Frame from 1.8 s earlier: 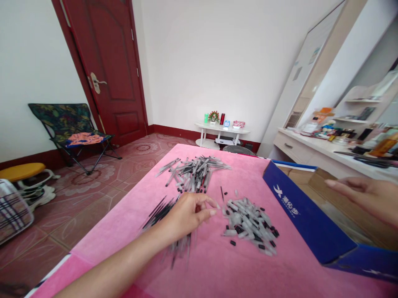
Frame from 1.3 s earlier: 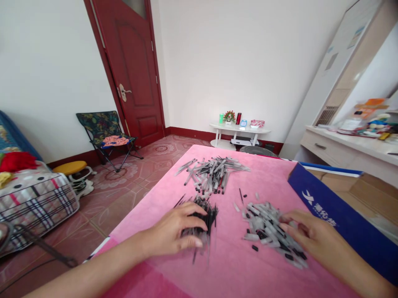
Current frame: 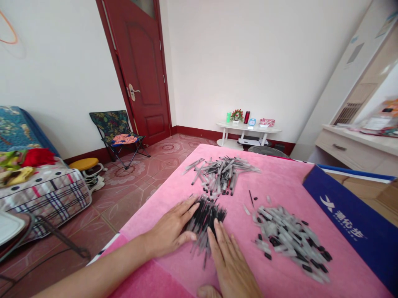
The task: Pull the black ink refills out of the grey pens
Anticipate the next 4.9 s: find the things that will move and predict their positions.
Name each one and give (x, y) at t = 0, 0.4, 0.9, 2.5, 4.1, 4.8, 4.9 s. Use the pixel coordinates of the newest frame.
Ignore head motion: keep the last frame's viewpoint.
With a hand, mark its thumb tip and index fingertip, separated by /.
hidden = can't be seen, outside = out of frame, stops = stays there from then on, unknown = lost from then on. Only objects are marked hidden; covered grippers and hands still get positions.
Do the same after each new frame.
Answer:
grey pen: hidden hidden hidden hidden (199, 170) (240, 195) (248, 199)
left hand: (196, 242)/(202, 207) (199, 197)/(204, 196) (204, 189)/(209, 191) (226, 207)/(231, 210) (202, 174)/(201, 174) (229, 188)/(231, 186) (241, 194)/(240, 191)
right hand: (203, 285)/(210, 231) (206, 275)/(210, 232) (211, 268)/(214, 233) (249, 220)/(247, 213) (284, 217)/(285, 216) (270, 209)/(273, 185) (266, 215)/(260, 200)

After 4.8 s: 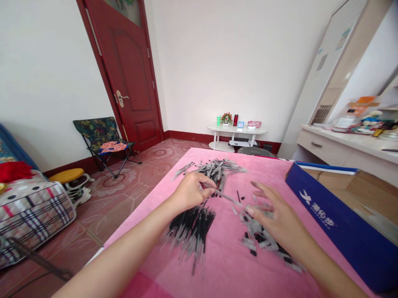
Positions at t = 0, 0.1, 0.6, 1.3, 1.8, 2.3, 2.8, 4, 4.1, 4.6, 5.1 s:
grey pen: (224, 196) (231, 199) (231, 196) (206, 178) (236, 214) (220, 197) (218, 196) (216, 196) stops
left hand: (213, 190)/(216, 188) (223, 194)/(223, 192) (241, 204)/(246, 207) (211, 179)/(215, 182) (231, 204)/(240, 231) (229, 199)/(235, 199) (230, 201)/(233, 202) (227, 196)/(230, 201) (226, 197)/(230, 201) (225, 196)/(228, 201) (227, 199)/(230, 205)
right hand: (250, 207)/(253, 184) (246, 213)/(242, 199) (242, 210)/(235, 223) (265, 216)/(272, 222) (258, 201)/(254, 202) (249, 204)/(243, 217) (245, 209)/(242, 222) (239, 215)/(241, 218) (240, 213)/(241, 224) (237, 216)/(240, 220) (238, 214)/(239, 228)

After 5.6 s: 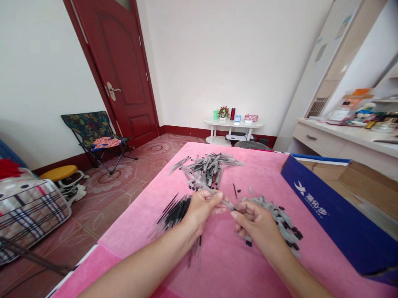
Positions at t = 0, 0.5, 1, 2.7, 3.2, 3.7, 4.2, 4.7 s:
grey pen: (212, 192) (212, 193) (212, 192) (247, 205) (389, 199) hidden hidden hidden
grey pen: hidden hidden hidden hidden hidden hidden (181, 162) (183, 154)
left hand: (224, 194)/(225, 197) (225, 195)/(226, 200) (220, 189)/(221, 194) (246, 218)/(238, 234) (247, 214)/(240, 231) (210, 179)/(209, 183) (181, 167)/(178, 165) (181, 162)/(182, 162)
right hand: (231, 212)/(235, 215) (233, 214)/(239, 219) (241, 207)/(242, 211) (249, 197)/(252, 210) (386, 175)/outside (280, 208)/(285, 212) (258, 212)/(259, 219) (250, 222)/(256, 235)

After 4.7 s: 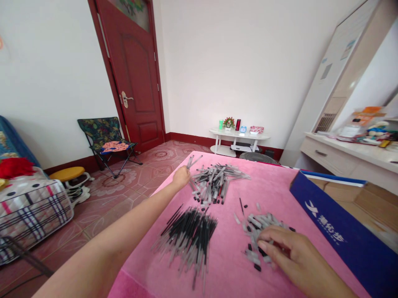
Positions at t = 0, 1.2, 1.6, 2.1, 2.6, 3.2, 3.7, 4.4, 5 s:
grey pen: (190, 164) (239, 200) (238, 206) (206, 173) (250, 231) (233, 197) (230, 201) stops
left hand: (187, 172)/(188, 171) (239, 191)/(248, 191) (240, 199)/(240, 200) (210, 173)/(212, 173) (254, 237)/(258, 242) (243, 205)/(250, 203) (240, 206)/(240, 209) stops
right hand: (260, 243)/(266, 259) (250, 211)/(245, 226) (251, 222)/(249, 243) (258, 217)/(270, 236) (272, 209)/(264, 199) (259, 212)/(254, 222) (251, 223)/(258, 232) (250, 219)/(250, 231) (250, 220)/(248, 229)

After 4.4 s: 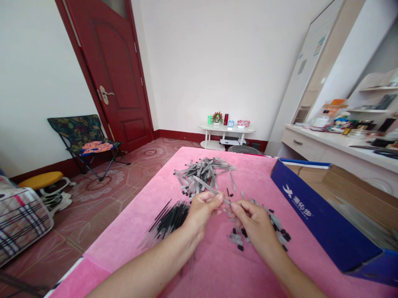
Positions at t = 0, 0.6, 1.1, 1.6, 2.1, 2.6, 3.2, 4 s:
grey pen: (213, 190) (212, 190) (213, 194) (211, 189) (196, 173) (184, 163) (215, 186) hidden
black ink refill: hidden hidden hidden hidden (220, 202) (212, 217) hidden hidden
left hand: (223, 195)/(224, 197) (223, 195)/(224, 199) (223, 195)/(221, 201) (217, 189)/(216, 196) (201, 173)/(201, 179) (187, 165)/(189, 169) (220, 198)/(215, 203) (229, 209)/(226, 216)
right hand: (232, 205)/(233, 216) (232, 206)/(231, 214) (236, 212)/(239, 217) (241, 202)/(236, 205) (235, 220)/(247, 232) (224, 233)/(233, 242) (229, 201)/(224, 202) (282, 208)/(290, 216)

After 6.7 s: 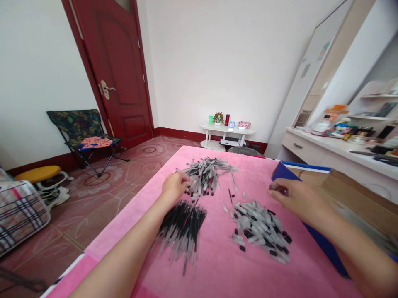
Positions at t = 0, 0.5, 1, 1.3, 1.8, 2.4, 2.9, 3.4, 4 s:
grey pen: (234, 181) (234, 181) (232, 178) (230, 177) (212, 181) (213, 184) (207, 174) (230, 202) (213, 182)
left hand: (188, 183)/(189, 183) (183, 187)/(182, 186) (185, 191)/(189, 192) (191, 184)/(192, 185) (220, 184)/(227, 185) (216, 180)/(217, 189) (212, 176)/(217, 179) (235, 208)/(236, 215) (223, 186)/(229, 186)
right hand: (272, 191)/(274, 192) (233, 207)/(232, 210) (238, 191)/(232, 187) (234, 187)/(232, 185) (225, 191)/(218, 189) (219, 208)/(221, 218) (249, 202)/(255, 210) (249, 188)/(244, 185) (236, 190)/(230, 194)

